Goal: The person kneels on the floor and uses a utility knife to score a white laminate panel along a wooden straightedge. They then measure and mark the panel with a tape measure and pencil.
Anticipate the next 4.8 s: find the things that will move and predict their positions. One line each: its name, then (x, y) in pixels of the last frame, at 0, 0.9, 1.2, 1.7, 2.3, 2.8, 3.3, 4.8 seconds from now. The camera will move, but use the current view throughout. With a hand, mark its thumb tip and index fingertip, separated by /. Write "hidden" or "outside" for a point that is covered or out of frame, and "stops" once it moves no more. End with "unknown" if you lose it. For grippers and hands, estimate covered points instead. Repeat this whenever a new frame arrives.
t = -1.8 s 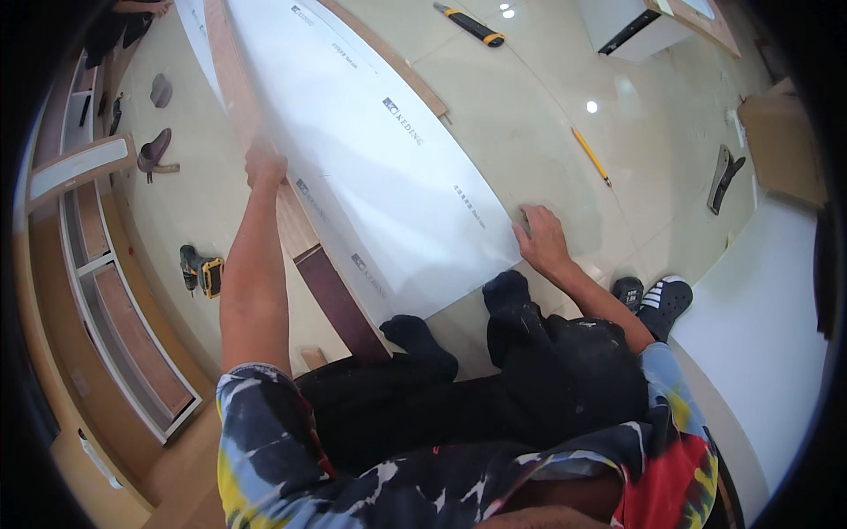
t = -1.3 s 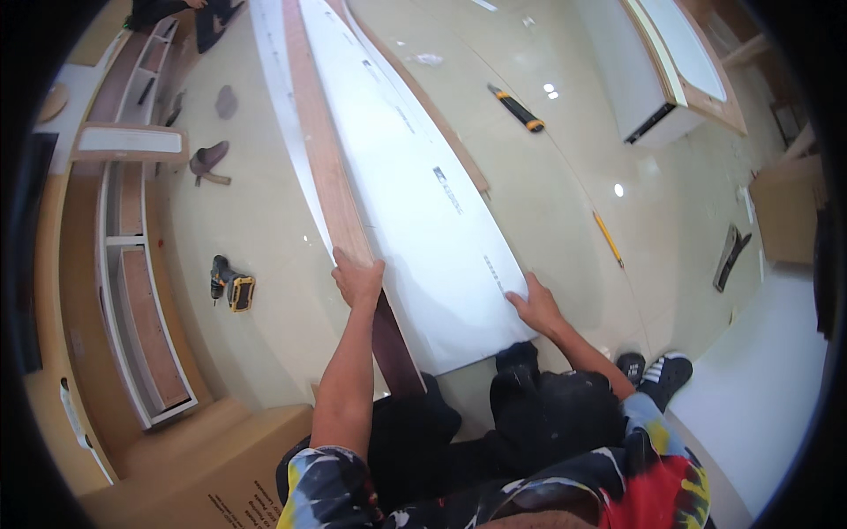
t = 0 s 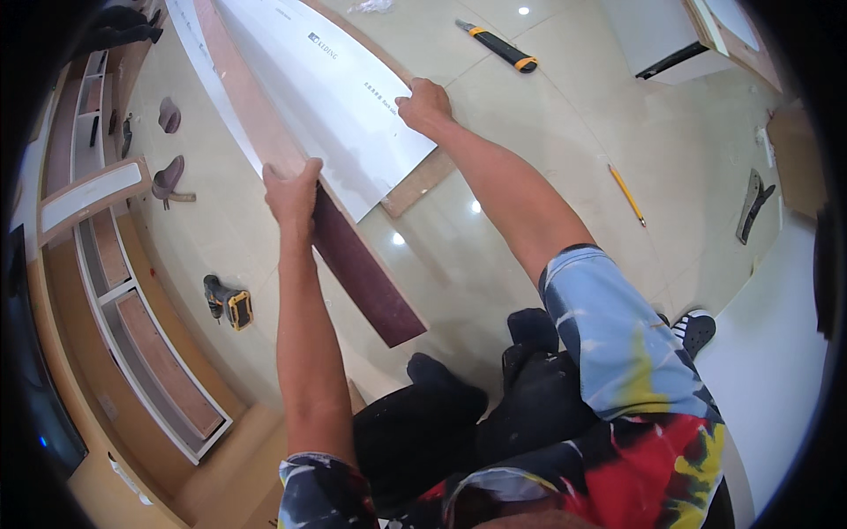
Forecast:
white laminate panel: (271, 60) (261, 83) stops
wooden straightedge with maroon end: (258, 119) (326, 117) (374, 121) (375, 131) (360, 111) (363, 120) (358, 116) (353, 127)
left hand: (314, 163)/(265, 168) (402, 171)/(341, 167) (460, 182)/(389, 171) (360, 119)/(328, 114) unknown
right hand: (397, 102)/(411, 96) (438, 213)/(447, 169) (480, 280)/(500, 216) (470, 266)/(490, 210) (481, 271)/(497, 218) (489, 277)/(506, 225) (487, 285)/(502, 236) (482, 279)/(499, 232)

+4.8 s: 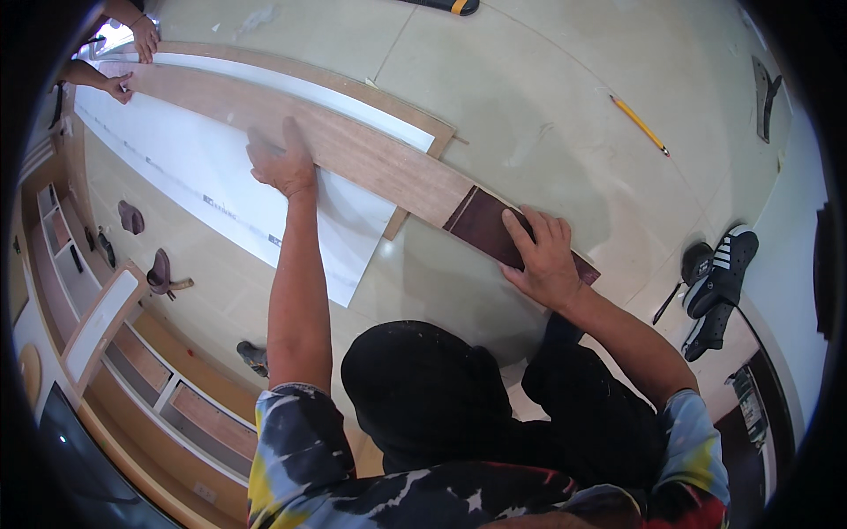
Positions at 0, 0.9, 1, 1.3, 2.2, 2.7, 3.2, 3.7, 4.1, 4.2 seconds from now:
wooden straightedge with maroon end: (311, 135) (317, 138) (317, 138) (323, 135) (277, 105) stops
black and yellow utility knife: (437, 3) (437, 3) (437, 3) (437, 3) (437, 3) (424, 16) (441, 20) (413, 2) (210, 55) (211, 54)
left hand: (290, 119)/(252, 132) (294, 125)/(254, 136) (294, 124)/(254, 135) (298, 119)/(255, 128) (310, 123)/(264, 130) (324, 147)/(274, 148) (324, 138)/(280, 142) (295, 112)/(262, 126) (291, 109)/(260, 124) unknown
right hand: (506, 266)/(508, 213) (510, 270)/(509, 218) (510, 270)/(510, 218) (511, 267)/(512, 213) (436, 21)/outside (440, 32)/outside (459, 35)/(456, 5) (416, 13)/outside (213, 65)/(226, 54) (213, 64)/(225, 54)

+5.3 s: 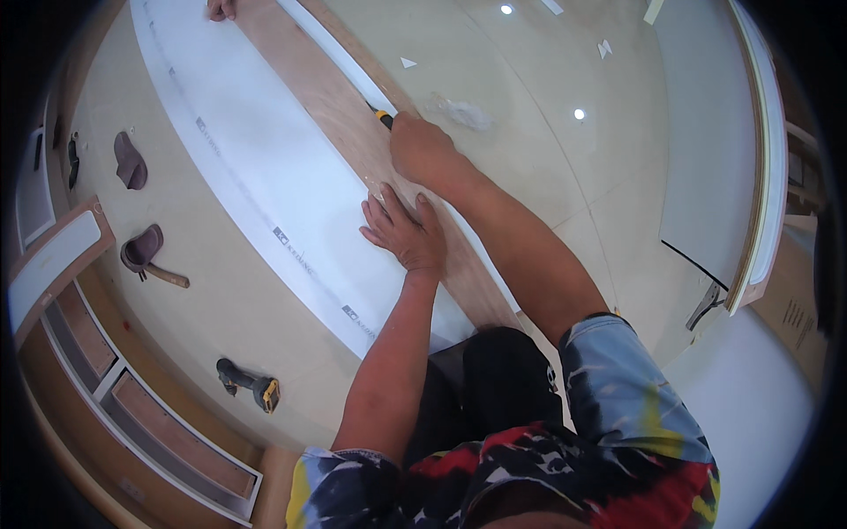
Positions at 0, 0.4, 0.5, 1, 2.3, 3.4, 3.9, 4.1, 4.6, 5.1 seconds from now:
black and yellow utility knife: (390, 123) (443, 197) (458, 221) (513, 309) (380, 103) (500, 284) (536, 339) (537, 266) (381, 108) (392, 121)
right hand: (402, 143)/(407, 135) (455, 216)/(459, 212) (472, 240)/(476, 236) (523, 325)/(527, 320) (392, 124)/(396, 117) (507, 300)/(516, 297) (538, 348)/(548, 348) (526, 284)/(537, 283) (388, 124)/(397, 122) (407, 149)/(410, 143)

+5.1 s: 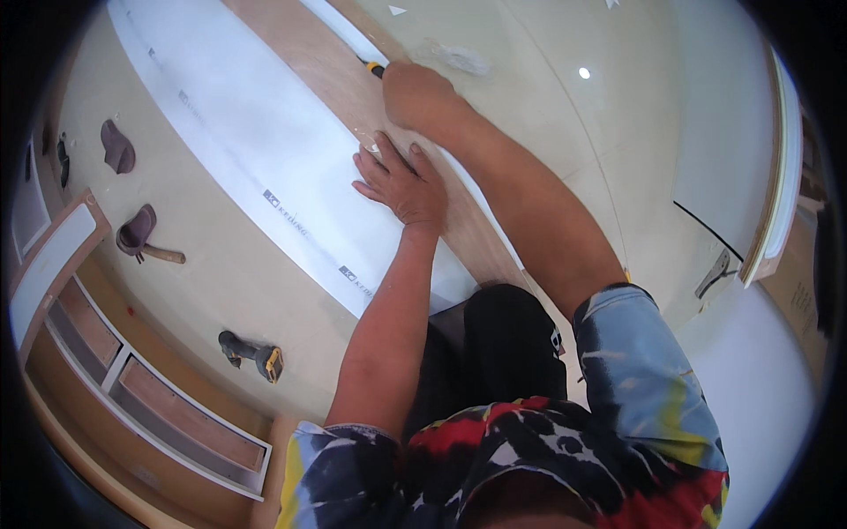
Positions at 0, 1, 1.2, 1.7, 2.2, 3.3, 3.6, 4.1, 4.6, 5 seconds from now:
black and yellow utility knife: (380, 71) (541, 297) (513, 197) (366, 59) (385, 118) (546, 307) (486, 140) (383, 83) (523, 275) (535, 290)
right hand: (396, 98)/(400, 92) (542, 305)/(552, 304) (509, 219)/(522, 217) (374, 77)/(378, 75) (393, 147)/(405, 143) (547, 313)/(555, 311) (481, 158)/(494, 155) (405, 109)/(409, 103) (532, 288)/(537, 287) (541, 301)/(547, 302)

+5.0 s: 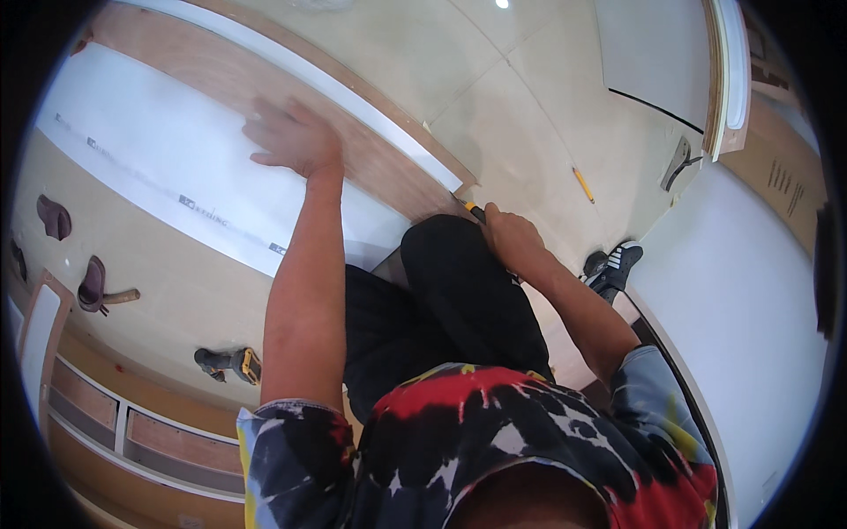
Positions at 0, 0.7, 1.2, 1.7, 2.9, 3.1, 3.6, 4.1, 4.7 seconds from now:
wooden straightedge with maroon end: (255, 82) (255, 82) (255, 82) (255, 82) (255, 82) (255, 82) (255, 82) (218, 54) (260, 26)
black and yellow utility knife: (478, 213) (358, 112) (487, 218) (445, 174) (440, 159) (428, 166) (597, 104) (404, 160) (467, 124)
narrow white laminate strip: hidden hidden hidden (293, 65) (290, 65) (294, 59) (523, 27) outside outside
left hand: (295, 101)/(257, 101) (293, 102)/(256, 103) (291, 99)/(252, 101) (289, 104)/(252, 103) (294, 100)/(256, 101) (292, 102)/(253, 103) (294, 100)/(256, 103) (313, 107)/(271, 98) (309, 247)/(262, 228)
right hand: (487, 223)/(495, 223) (373, 129)/(383, 123) (495, 234)/(504, 228) (449, 187)/(461, 180) (438, 174)/(444, 161) (434, 181)/(441, 169) (572, 115)/(587, 111) (393, 195)/(419, 147) (463, 166)/(485, 120)

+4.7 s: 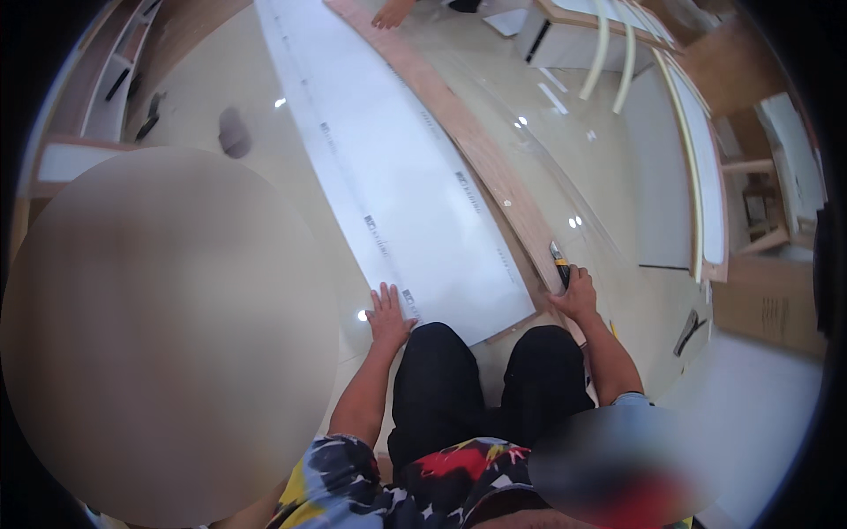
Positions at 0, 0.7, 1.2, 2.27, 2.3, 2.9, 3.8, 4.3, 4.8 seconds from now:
white laminate panel: (375, 139) (375, 139) (375, 139) (432, 216) (438, 217) (507, 337) stops
wooden straightedge with maroon end: (483, 159) (570, 236) (616, 222) stops
black and yellow utility knife: (562, 267) (577, 264) (636, 236) stops
yellow pencil: (613, 329) (613, 329) (621, 343) (603, 363) (604, 361) (554, 321) (517, 375) (532, 372) (529, 375)
black tape measure: (622, 407) (622, 407) (622, 407) (582, 369) (582, 365) (521, 349) (507, 401) stops
left hand: (415, 321)/(392, 286) (374, 307)/(368, 305) (393, 341)/(384, 335) (550, 368)/(539, 348) (561, 368)/(551, 347) (512, 321)/(522, 329) (519, 394)/(514, 383) (520, 387)/(516, 382) (512, 380)/(511, 376)
right hand: (550, 298)/(570, 272) (565, 288)/(575, 277) (597, 317)/(603, 309) (588, 377)/(594, 362) (585, 369)/(587, 358) (528, 321)/(523, 322) (504, 386)/(509, 379) (514, 377)/(521, 381) (513, 380)/(520, 382)

